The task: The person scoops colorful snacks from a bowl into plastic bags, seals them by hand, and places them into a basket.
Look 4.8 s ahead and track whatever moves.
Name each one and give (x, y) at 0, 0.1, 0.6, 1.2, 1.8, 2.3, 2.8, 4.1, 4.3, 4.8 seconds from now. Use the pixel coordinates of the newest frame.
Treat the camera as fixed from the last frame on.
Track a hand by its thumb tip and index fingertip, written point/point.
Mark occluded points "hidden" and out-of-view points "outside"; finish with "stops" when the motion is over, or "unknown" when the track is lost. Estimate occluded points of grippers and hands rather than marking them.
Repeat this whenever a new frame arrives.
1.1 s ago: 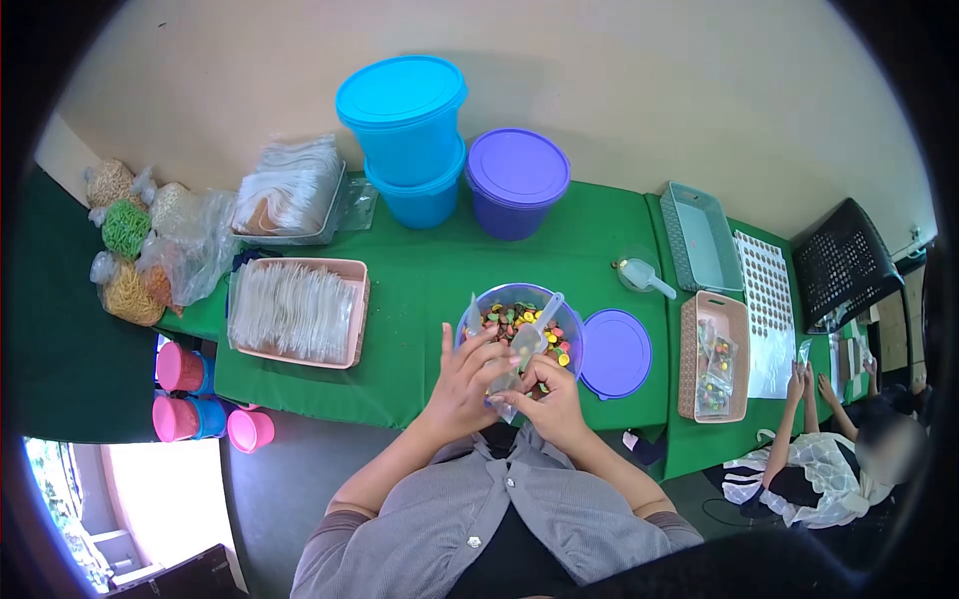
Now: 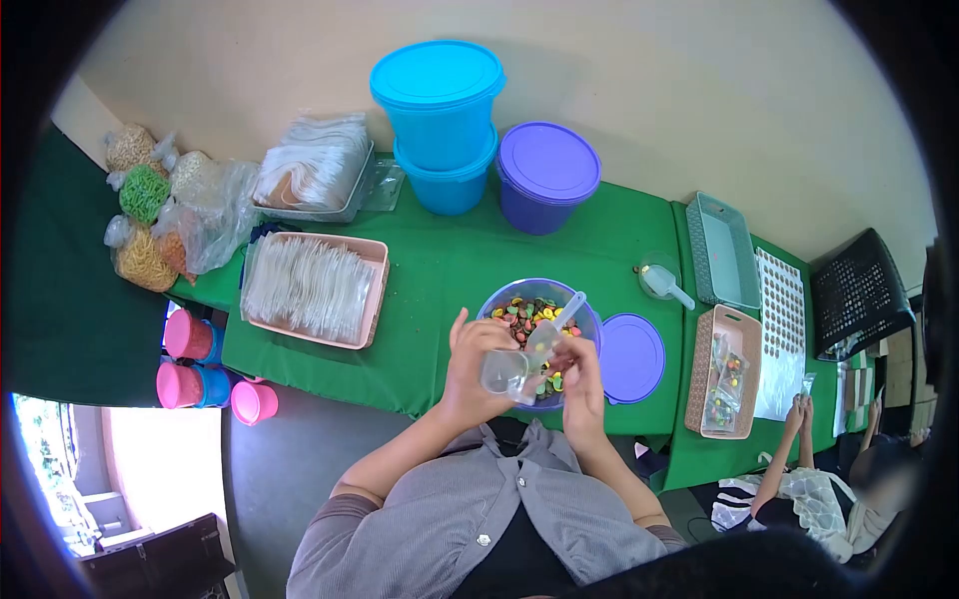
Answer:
small clear plastic bag: (509, 374) (500, 378) (532, 372) (504, 368) (515, 377) (466, 331) (471, 327) (452, 326) (454, 328) (505, 365)
translucent plastic scoop: (551, 329) (551, 329) (551, 329) (551, 329) (551, 329) (551, 335) (548, 309) (525, 349) (535, 352) (587, 356)
purple bowl of colorful snacks: (538, 343) (538, 343) (538, 343) (538, 343) (538, 343) (538, 343) (538, 343) (518, 366) (526, 366) (526, 366)
left hand: (534, 379)/(512, 348) (534, 387)/(501, 350) (497, 424)/(441, 384) (532, 379)/(472, 301) (531, 379)/(532, 354) (484, 332)/(468, 308) (482, 331)/(473, 305) (475, 332)/(440, 297) (477, 340)/(448, 304) (523, 388)/(514, 339)
right hand: (572, 370)/(556, 339) (559, 347)/(541, 330) (538, 341)/(510, 357) (556, 335)/(527, 338) (549, 364)/(554, 363) (573, 312)/(596, 292) (567, 308)/(565, 304) (553, 320)/(544, 331) (574, 325)/(562, 332) (641, 335)/(626, 337)

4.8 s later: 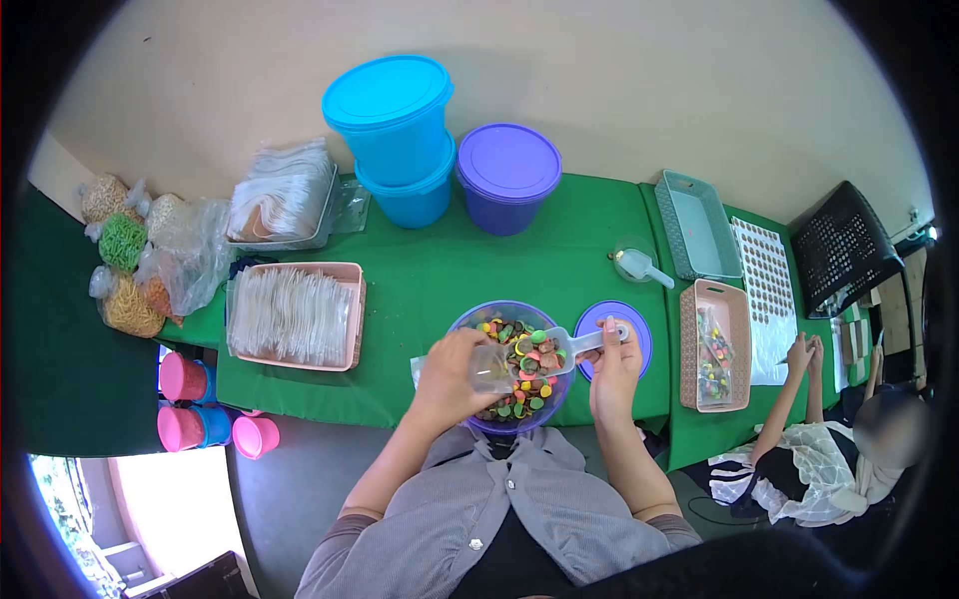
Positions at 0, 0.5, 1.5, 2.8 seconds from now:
small clear plastic bag: (482, 368) (498, 368) (497, 359) (511, 366)
left hand: (504, 389)/(487, 342) (522, 389)/(512, 340) (520, 379)/(499, 334) (506, 368)/(506, 364)
right hand: (614, 321)/(600, 325) (599, 339)/(596, 335) (641, 337)/(649, 320) (522, 370)/(519, 360)

